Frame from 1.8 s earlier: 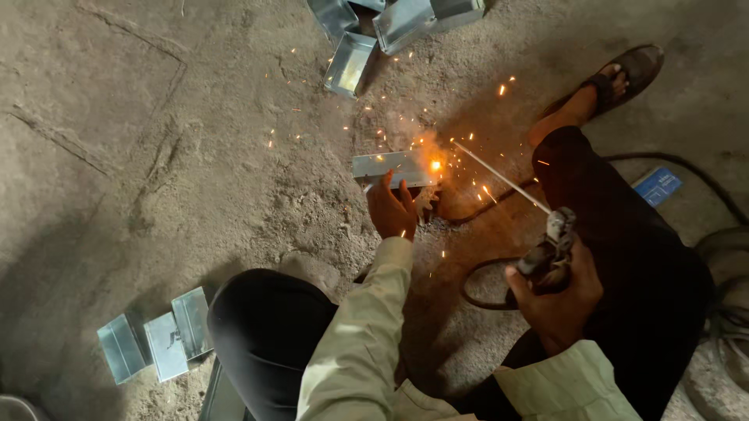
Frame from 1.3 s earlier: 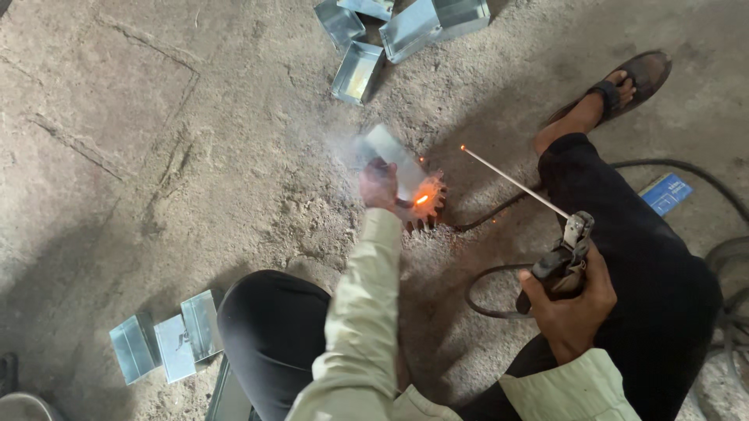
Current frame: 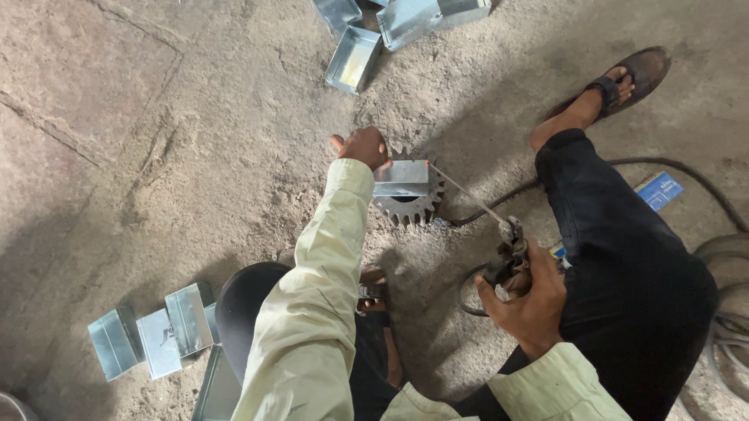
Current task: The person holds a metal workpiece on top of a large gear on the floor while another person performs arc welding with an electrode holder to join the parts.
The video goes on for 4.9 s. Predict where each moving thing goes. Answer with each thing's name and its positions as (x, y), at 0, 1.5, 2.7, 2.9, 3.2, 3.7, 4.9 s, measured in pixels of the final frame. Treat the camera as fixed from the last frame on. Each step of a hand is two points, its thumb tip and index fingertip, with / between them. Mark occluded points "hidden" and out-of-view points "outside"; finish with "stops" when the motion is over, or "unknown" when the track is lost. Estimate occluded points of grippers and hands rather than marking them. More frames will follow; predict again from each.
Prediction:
electrode holder with welding rod: (510, 260) (535, 257) (545, 257) (551, 260) (575, 240) (590, 251) hidden
galvanized sheet metal box: hidden hidden (281, 366) (281, 366) (275, 368) (308, 155) hidden
left hand: (384, 159)/(383, 156) (346, 107)/(348, 89) (283, 398)/(250, 399) (287, 380)/(263, 373) (271, 374)/(265, 363) (304, 163)/(304, 133) (391, 151)/(402, 138)
right hand: (480, 279)/(512, 242) (500, 273)/(545, 235) (534, 249)/(549, 230) (532, 254)/(548, 231) (551, 260)/(573, 233) (563, 254)/(584, 239) (509, 289)/(549, 254)

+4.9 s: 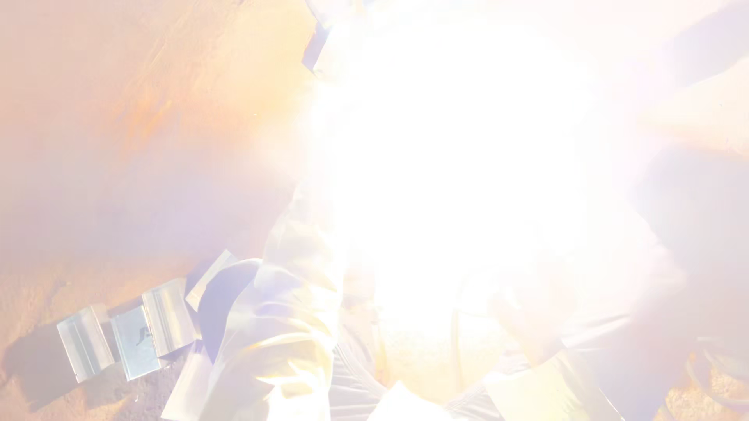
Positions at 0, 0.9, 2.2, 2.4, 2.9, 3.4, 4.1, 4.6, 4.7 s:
electrode holder with welding rod: hidden (511, 256) (572, 253) (546, 250) (516, 248) (533, 248) (523, 258) stops
left hand: (370, 139)/(381, 126) (358, 140)/(372, 127) (368, 156)/(373, 142) (365, 152)/(374, 140) (356, 139)/(369, 125) (362, 136)/(369, 122) (364, 134)/(371, 119) (359, 128)/(365, 108) (343, 106)/(346, 81)
right hand: (484, 278)/(524, 243) (479, 272)/(516, 237) (565, 246)/(601, 239) (515, 267)/(573, 244) (487, 269)/(535, 238) (517, 256)/(560, 239) (490, 274)/(544, 247) (491, 275)/(542, 248) (494, 278)/(548, 252)

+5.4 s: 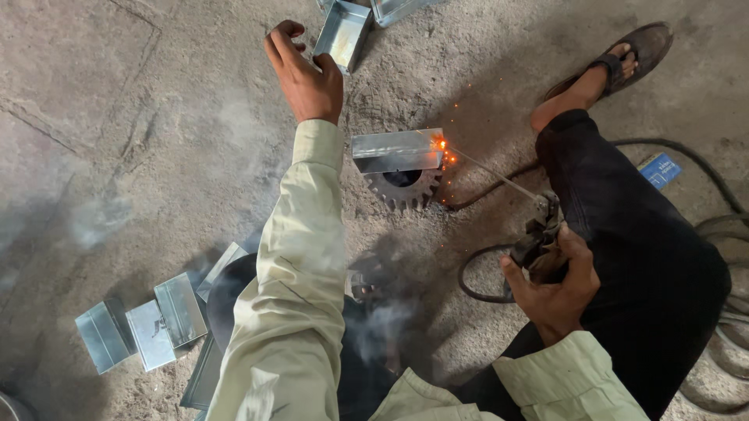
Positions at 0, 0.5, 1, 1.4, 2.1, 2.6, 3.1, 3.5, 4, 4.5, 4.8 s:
electrode holder with welding rod: (538, 237) (531, 241) (569, 244) (573, 239) (571, 240) (516, 232) (514, 228) (512, 225) (515, 227) (533, 223) (540, 218)
galvanized sheet metal box: (398, 151) (398, 151) (408, 154) (413, 161) (396, 152) (399, 147) (402, 146) (405, 144) (405, 144) (405, 146) (401, 134)
left hand: (315, 59)/(298, 28) (313, 64)/(299, 32) (391, 161)/(391, 116) (393, 151)/(377, 112) (390, 151)/(407, 144) (396, 129)/(399, 126) (368, 94)/(372, 81) (358, 89)/(362, 76) (359, 87)/(362, 75) (400, 147)/(391, 117) (403, 166)/(402, 146)
right hand: (504, 258)/(559, 227) (503, 263)/(538, 243) (532, 257)/(596, 238) (538, 254)/(599, 237) (533, 256)/(598, 235) (487, 256)/(541, 228) (483, 248)/(523, 231) (482, 248)/(532, 218) (487, 248)/(514, 229) (499, 243)/(559, 222) (502, 240)/(563, 222)

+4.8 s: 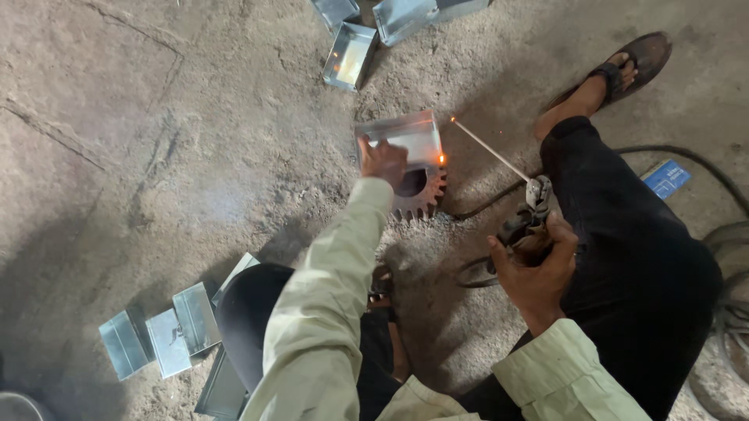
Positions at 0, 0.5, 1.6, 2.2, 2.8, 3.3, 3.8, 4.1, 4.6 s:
electrode holder with welding rod: (527, 220) (526, 221) (506, 226) (506, 225) (505, 225) (519, 226) (519, 224) (503, 239) (512, 237)
galvanized sheet metal box: (399, 141) (402, 176) (398, 143) (398, 141) (395, 140) (389, 147) (380, 153) (387, 162) (386, 159)
left hand: (402, 174)/(402, 155) (385, 157)/(387, 151) (393, 167)/(391, 142) (394, 159)/(394, 143) (399, 164)/(395, 140) (385, 152)/(387, 129) (385, 152)/(386, 130) (372, 149)/(384, 135) (374, 165)/(365, 141)
right hand: (491, 242)/(548, 223) (494, 242)/(552, 221) (477, 246)/(513, 226) (477, 244)/(526, 219) (478, 240)/(491, 241) (487, 245)/(541, 226) (485, 242)/(538, 220) (475, 258)/(527, 232) (478, 256)/(532, 232)

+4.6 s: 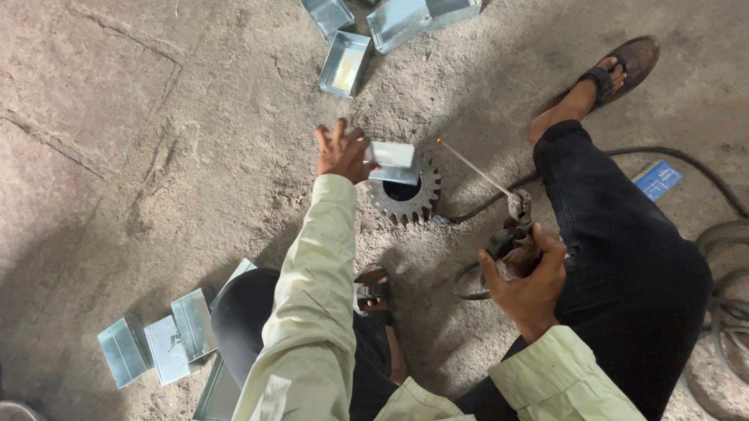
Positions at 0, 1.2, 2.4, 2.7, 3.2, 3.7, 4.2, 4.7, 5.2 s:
electrode holder with welding rod: (513, 235) (479, 226) (498, 223) (506, 224) (518, 229) (502, 223) (528, 231) (535, 251) (515, 249)
galvanized sheet metal box: (387, 163) (392, 155) (395, 154) (385, 160) (378, 28) (378, 28) hidden hidden hidden
galvanized sheet metal box: hidden hidden hidden hidden hidden hidden (279, 356) (358, 171) (397, 175)
left hand: (377, 169)/(367, 146) (382, 167)/(375, 147) (383, 163)/(379, 131) (365, 154)/(369, 147) (277, 105)/(239, 37) outside/(311, 411) (272, 346)/(266, 339) (331, 165)/(341, 146) (383, 187)/(390, 158)
right hand: (479, 255)/(532, 230) (452, 244)/(495, 213) (465, 243)/(512, 220) (476, 243)/(522, 223) (484, 244)/(533, 230) (482, 242)/(522, 223) (506, 249)/(545, 234) (513, 256)/(558, 246) (484, 269)/(535, 245)

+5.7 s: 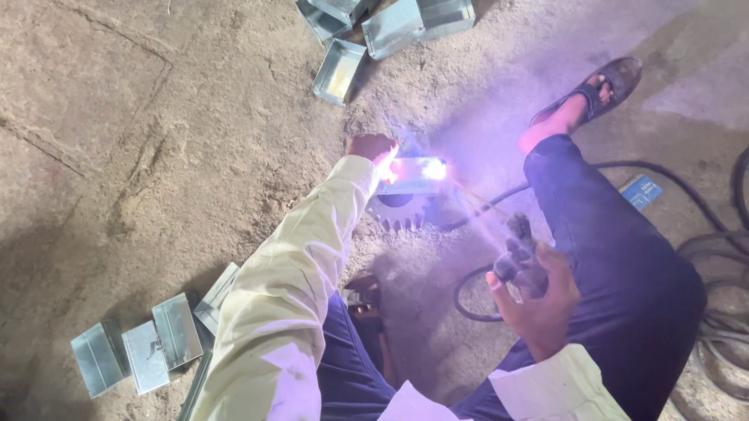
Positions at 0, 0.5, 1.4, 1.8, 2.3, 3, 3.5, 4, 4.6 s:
electrode holder with welding rod: (518, 257) (522, 253) (523, 260) (535, 257) (533, 250) (511, 256) (510, 257) (519, 264) (526, 246)
galvanized sheet metal box: (406, 175) (406, 170) (403, 174) (402, 176) (384, 166) (404, 178) (406, 177) (402, 175) (397, 172)
left hand: (389, 181)/(383, 164) (390, 178)/(383, 155) (393, 183)/(389, 159) (396, 177)/(393, 154) (376, 180)/(399, 160) (389, 186)/(387, 164) (390, 175)/(398, 136) (384, 166)/(392, 127) (406, 197)/(404, 181)
right hand: (491, 276)/(536, 247) (495, 272)/(540, 243) (497, 278)/(517, 265) (504, 275)/(541, 258) (503, 271)/(552, 246) (479, 280)/(529, 251) (488, 277)/(500, 268) (494, 281)/(518, 261) (496, 266)/(550, 242)

